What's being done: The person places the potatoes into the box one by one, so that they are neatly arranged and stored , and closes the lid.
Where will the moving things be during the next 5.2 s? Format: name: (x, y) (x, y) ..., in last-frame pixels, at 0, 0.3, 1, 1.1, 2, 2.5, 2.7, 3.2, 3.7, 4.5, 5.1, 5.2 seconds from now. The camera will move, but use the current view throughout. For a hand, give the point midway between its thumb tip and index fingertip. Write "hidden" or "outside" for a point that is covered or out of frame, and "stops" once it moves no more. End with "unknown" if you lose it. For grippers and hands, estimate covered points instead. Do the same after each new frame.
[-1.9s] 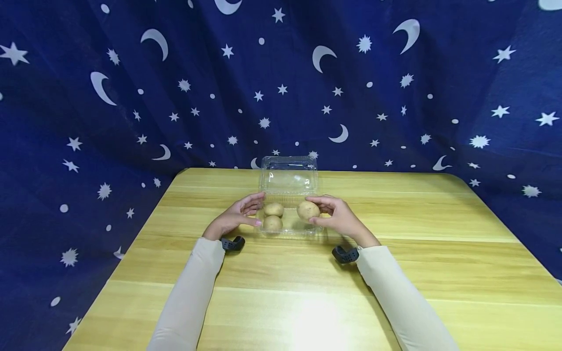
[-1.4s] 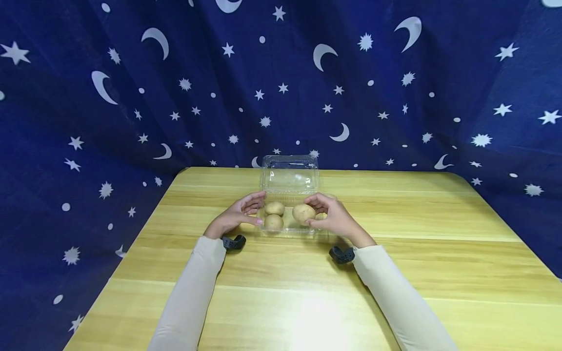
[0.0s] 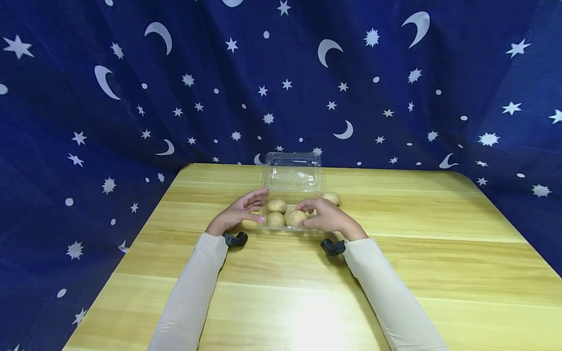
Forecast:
right hand: (304, 219) (303, 219) (302, 215) (302, 216) (305, 215) (318, 199) (322, 195) (341, 187) (346, 193) (340, 197) stops

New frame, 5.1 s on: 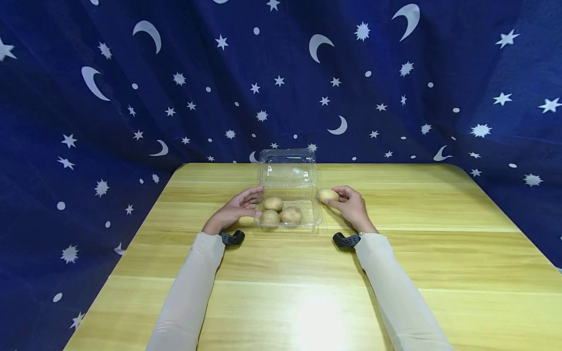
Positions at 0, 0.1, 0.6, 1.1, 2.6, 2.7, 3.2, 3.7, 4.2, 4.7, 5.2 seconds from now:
oval potato: (328, 196) (329, 196) (329, 196) (330, 196) (316, 191) (315, 191) (311, 192) (305, 192) (301, 195) stops
right hand: (336, 196) (336, 196) (338, 196) (339, 195) (325, 192) (324, 192) (319, 192) (312, 192) (307, 196) (302, 197) (303, 197)

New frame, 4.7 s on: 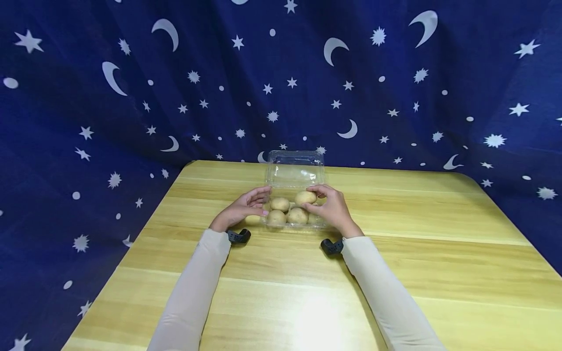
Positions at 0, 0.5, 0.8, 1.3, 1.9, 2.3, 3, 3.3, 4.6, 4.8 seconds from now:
right hand: (311, 199) (311, 199) (310, 198) (311, 198) (312, 198) (314, 197) (329, 186) (335, 186) (332, 193) (333, 193)

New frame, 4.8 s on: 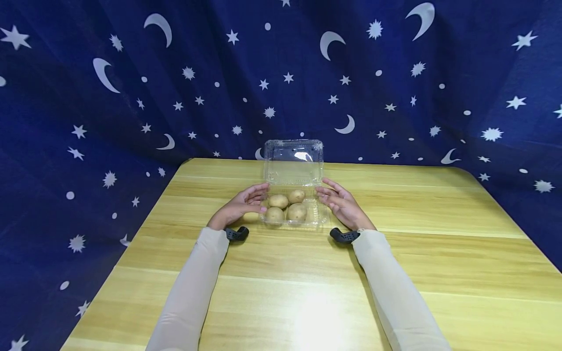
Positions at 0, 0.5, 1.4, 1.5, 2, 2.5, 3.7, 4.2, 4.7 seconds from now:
clear plastic box with hinged lid: (293, 190) (293, 189) (293, 190) (294, 191) (294, 198) (293, 203) stops
right hand: (331, 189) (329, 189) (330, 189) (330, 189) (332, 190) (333, 193) (328, 204) stops

